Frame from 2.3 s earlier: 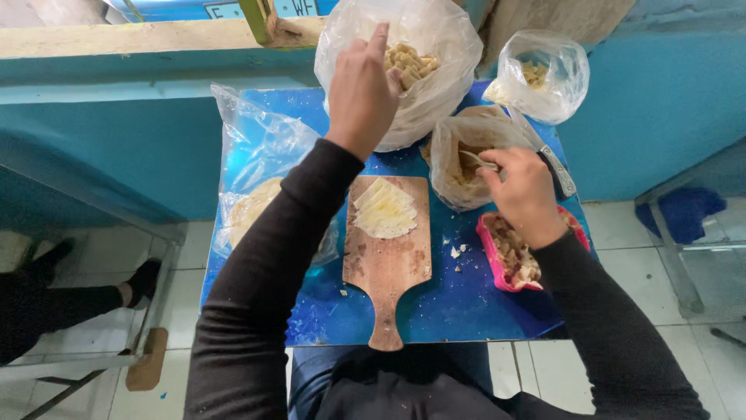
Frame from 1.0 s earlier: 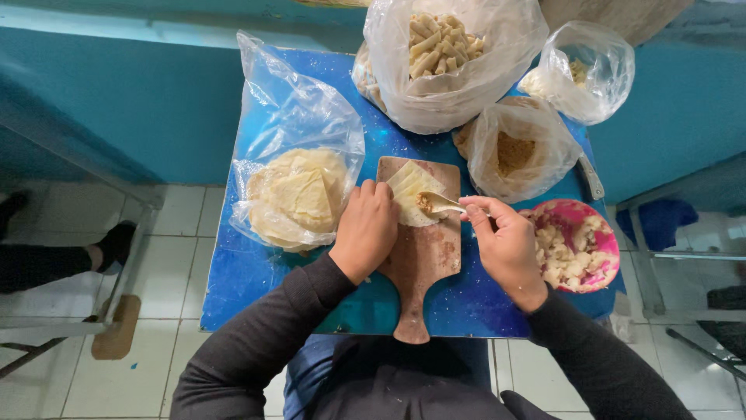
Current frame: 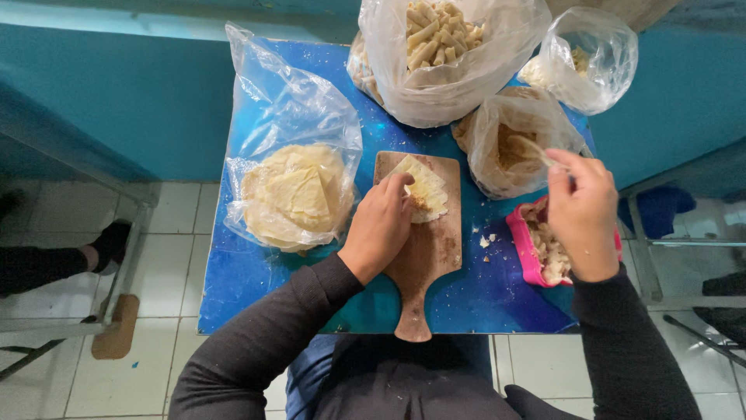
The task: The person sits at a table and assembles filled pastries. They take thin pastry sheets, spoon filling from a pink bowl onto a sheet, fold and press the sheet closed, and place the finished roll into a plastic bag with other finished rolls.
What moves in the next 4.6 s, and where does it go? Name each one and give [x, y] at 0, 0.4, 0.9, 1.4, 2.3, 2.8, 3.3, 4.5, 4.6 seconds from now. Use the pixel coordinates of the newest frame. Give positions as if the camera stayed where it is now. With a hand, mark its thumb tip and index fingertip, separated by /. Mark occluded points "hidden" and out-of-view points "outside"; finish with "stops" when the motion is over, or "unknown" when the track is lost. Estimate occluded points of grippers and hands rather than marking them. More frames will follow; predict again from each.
white plastic spoon: [534, 150] [516, 163] stops
thin pale pastry sheet: [422, 189] [419, 189] [416, 189] [414, 187] [413, 180] [413, 177] [413, 173] [409, 169] [408, 169]
left hand: [408, 201]/[409, 182] [408, 202]/[414, 183] [410, 208]/[412, 187] [407, 211]/[416, 205] [404, 194]/[400, 186] [406, 198]/[406, 196] [404, 193]/[404, 195] [390, 186]/[399, 166] [391, 185]/[397, 166]
right hand: [552, 165]/[553, 147] [440, 209]/[447, 204] [437, 202]/[446, 193] [436, 205]/[435, 193] [423, 195]/[428, 194] [423, 197]/[419, 194] [424, 198]/[419, 193] [424, 187]/[412, 175] [427, 184]/[411, 172]

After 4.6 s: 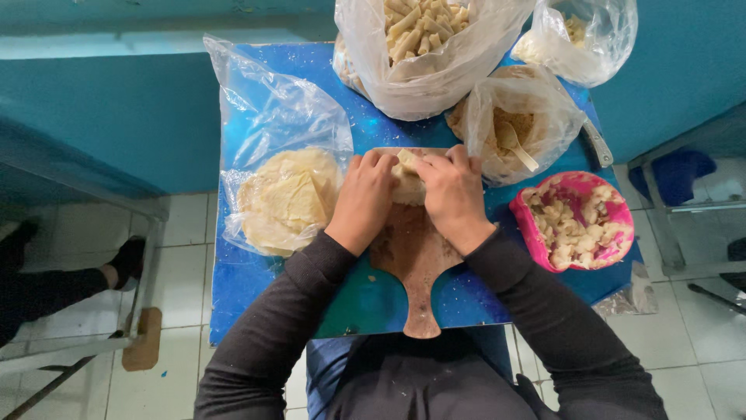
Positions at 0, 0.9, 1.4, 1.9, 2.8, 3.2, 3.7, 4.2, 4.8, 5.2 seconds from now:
white plastic spoon: [515, 145] [515, 145] [523, 137] [527, 136] [430, 185] [520, 154] [525, 168] stops
thin pale pastry sheet: [407, 190] [407, 190] [407, 190] [407, 190] [407, 190] [407, 190] [415, 176] [414, 172] [415, 166] [412, 165]
left hand: [391, 180]/[396, 161] [396, 181]/[380, 172] [396, 183]/[383, 179] [397, 186]/[385, 179] [397, 191]/[384, 185] [398, 188]/[389, 186] [404, 187]/[402, 169] [409, 188]/[413, 166] [410, 204]/[412, 190] [407, 189]/[408, 189]
right hand: [427, 176]/[410, 166] [510, 74]/[522, 60] [541, 144]/[542, 132] [561, 129]/[553, 127] [472, 213]/[448, 187] [539, 172]/[531, 150] [441, 184]/[445, 185] [434, 175]/[437, 171] [426, 192]/[422, 190] [425, 198]/[422, 188]

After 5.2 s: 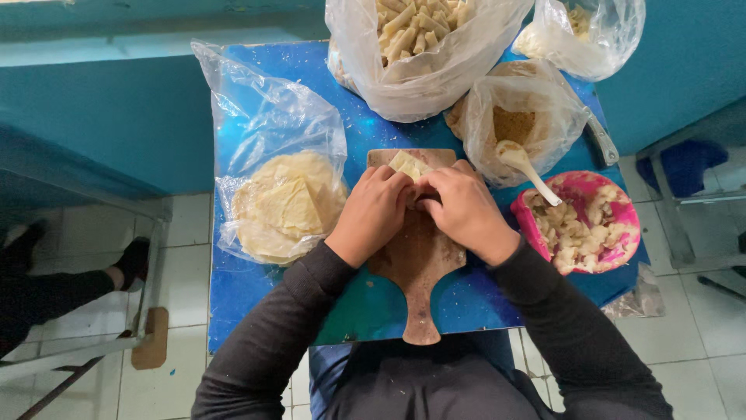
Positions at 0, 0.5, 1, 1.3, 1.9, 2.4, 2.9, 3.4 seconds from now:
left hand: [406, 191]/[408, 191] [407, 194]/[410, 190] [401, 182]/[405, 180] [405, 183]/[404, 180] [402, 180]/[401, 175] [401, 184]/[404, 178] [402, 178]/[403, 176] [401, 172]/[401, 170]
right hand: [424, 200]/[422, 189] [422, 184]/[425, 180] [419, 195]/[416, 186] [420, 181]/[416, 177] [418, 175]/[421, 172] [417, 173]/[416, 173] [420, 175]/[411, 172] [413, 163]/[411, 164]

